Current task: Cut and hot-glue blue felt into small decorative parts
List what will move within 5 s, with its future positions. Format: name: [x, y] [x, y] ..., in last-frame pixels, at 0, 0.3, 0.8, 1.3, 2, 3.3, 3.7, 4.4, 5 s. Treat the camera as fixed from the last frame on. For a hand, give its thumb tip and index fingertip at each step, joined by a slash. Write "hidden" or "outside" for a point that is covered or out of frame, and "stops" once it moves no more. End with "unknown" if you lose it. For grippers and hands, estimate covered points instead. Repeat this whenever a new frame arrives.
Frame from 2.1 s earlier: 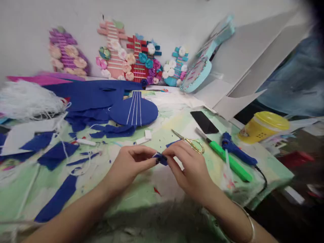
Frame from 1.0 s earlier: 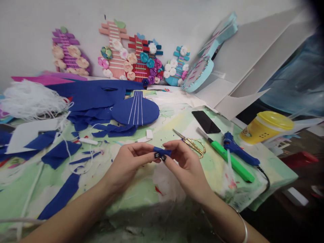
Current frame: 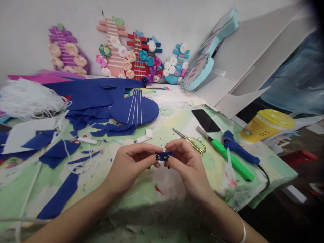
small blue felt-wrapped piece: [164, 155] [164, 158] [163, 160] [165, 162] [164, 164] [166, 161] [164, 161] [163, 158] [163, 157]
blue hot glue gun: [236, 147] [236, 147] [236, 147] [236, 147] [236, 147] [236, 147] [236, 147] [236, 147] [241, 139]
left hand: [161, 156]/[163, 152] [160, 159]/[163, 157] [158, 164]/[165, 163] [160, 164]/[168, 157] [163, 171]/[168, 155] [166, 168]/[168, 157] [167, 167]/[168, 157] [164, 160]/[159, 155] [161, 153]/[160, 153]
right hand: [167, 158]/[169, 149] [168, 159]/[170, 153] [170, 164]/[172, 161] [173, 167]/[171, 171] [172, 169]/[176, 166] [169, 167]/[172, 156] [169, 157]/[169, 157] [241, 156]/[242, 152] [243, 146]/[244, 143]

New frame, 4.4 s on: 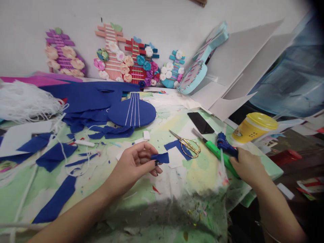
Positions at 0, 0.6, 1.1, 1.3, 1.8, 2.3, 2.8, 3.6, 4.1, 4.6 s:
small blue felt-wrapped piece: [160, 159] [160, 157] [159, 152] [160, 152] [158, 156] [157, 157] [158, 157] [160, 156] stops
blue hot glue gun: [228, 148] [233, 140] [255, 152] [277, 163] [196, 172] [192, 173] [196, 173] [197, 177] [196, 179] [237, 146]
left hand: [161, 160]/[157, 155] [158, 153]/[157, 154] [159, 157]/[155, 149] [159, 157]/[155, 149] [162, 161]/[157, 152] [162, 163]/[157, 154] [162, 163]/[157, 155] [163, 161]/[157, 154] [163, 161]/[157, 154] [161, 158]/[156, 152]
right hand: [233, 156]/[234, 152] [234, 147]/[235, 144] unknown

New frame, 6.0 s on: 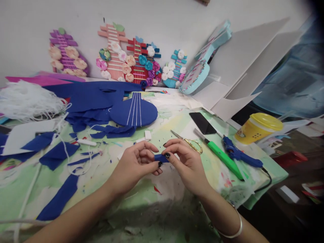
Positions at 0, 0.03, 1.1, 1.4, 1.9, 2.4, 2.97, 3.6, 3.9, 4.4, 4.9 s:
small blue felt-wrapped piece: [161, 158] [161, 158] [162, 157] [164, 157] [164, 159] [163, 166] [163, 166] [165, 167] [167, 167] [168, 163] [165, 159]
left hand: [163, 162]/[158, 152] [163, 162]/[157, 151] [164, 159]/[160, 153] [166, 164]/[160, 156] [161, 163]/[160, 152] [159, 167]/[160, 159] [165, 170]/[168, 158] [159, 165]/[170, 160] [160, 167]/[169, 166] [154, 153]/[160, 145] [166, 159]/[166, 166]
right hand: [169, 154]/[164, 154] [168, 154]/[163, 154] [165, 164]/[165, 149] [168, 161]/[168, 153] [170, 162]/[167, 159] [174, 167]/[167, 166] [174, 164]/[168, 165] [174, 163]/[169, 166] [176, 163]/[171, 166] [177, 159]/[173, 162] [172, 161]/[169, 152]

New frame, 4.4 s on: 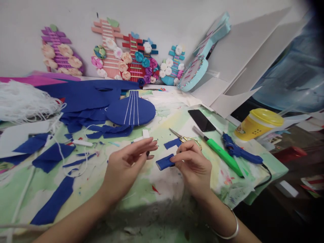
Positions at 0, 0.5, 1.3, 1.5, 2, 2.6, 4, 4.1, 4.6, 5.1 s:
small blue felt-wrapped piece: [166, 162] [162, 158] [162, 158] [160, 161] [158, 155] [152, 146] stops
gold-handled scissors: [185, 139] [185, 139] [185, 139] [185, 139] [186, 141] [186, 139] [171, 156] [171, 156] [171, 155] [173, 149]
left hand: [151, 153]/[157, 144] [163, 159]/[164, 166] [162, 163]/[166, 161] [163, 166]/[166, 165] [160, 160]/[163, 160] [153, 146]/[154, 144] stops
right hand: [175, 158]/[170, 162] [169, 160]/[167, 151] [170, 155]/[167, 156] [166, 159]/[165, 155] [188, 147]/[184, 144] [193, 146]/[189, 134] [162, 167]/[171, 162] [163, 167]/[172, 162] [170, 164]/[170, 165] [167, 160]/[171, 157]

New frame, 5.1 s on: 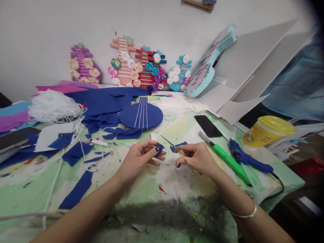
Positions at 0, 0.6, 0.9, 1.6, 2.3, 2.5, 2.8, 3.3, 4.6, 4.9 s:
small blue felt-wrapped piece: [159, 149] [155, 144] [132, 130] [162, 133] stops
gold-handled scissors: [180, 152] [187, 137] [187, 134] [185, 126] stops
left hand: [161, 147]/[161, 145] [156, 145]/[158, 142] [134, 129]/[134, 126] [163, 135]/[163, 133] [162, 138]/[161, 137] [161, 137]/[161, 134] [159, 135]/[159, 132] [159, 134]/[158, 134] [160, 133]/[157, 135] [157, 130]/[154, 130]
right hand: [173, 162]/[177, 160] [186, 141]/[185, 137] [187, 136]/[187, 134] [169, 130]/[165, 128] [166, 136]/[161, 137] [166, 137]/[162, 137] stops

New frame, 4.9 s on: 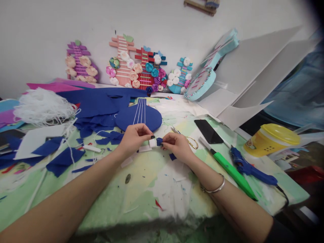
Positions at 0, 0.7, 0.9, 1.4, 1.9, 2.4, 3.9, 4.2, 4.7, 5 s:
small blue felt-wrapped piece: [159, 142] [160, 140] [160, 140] [161, 138] [158, 135] [161, 134] [162, 138] stops
left hand: [155, 136]/[151, 136] [154, 140]/[153, 137] [154, 137]/[155, 135] [158, 140]/[159, 136] [160, 138]/[156, 130] [162, 139]/[155, 134] [162, 140]/[160, 136] stops
right hand: [162, 145]/[162, 144] [161, 144]/[162, 142] [161, 144]/[163, 142] [165, 139]/[163, 137] [169, 139]/[166, 137] [165, 135]/[166, 133] [164, 139]/[166, 137] stops

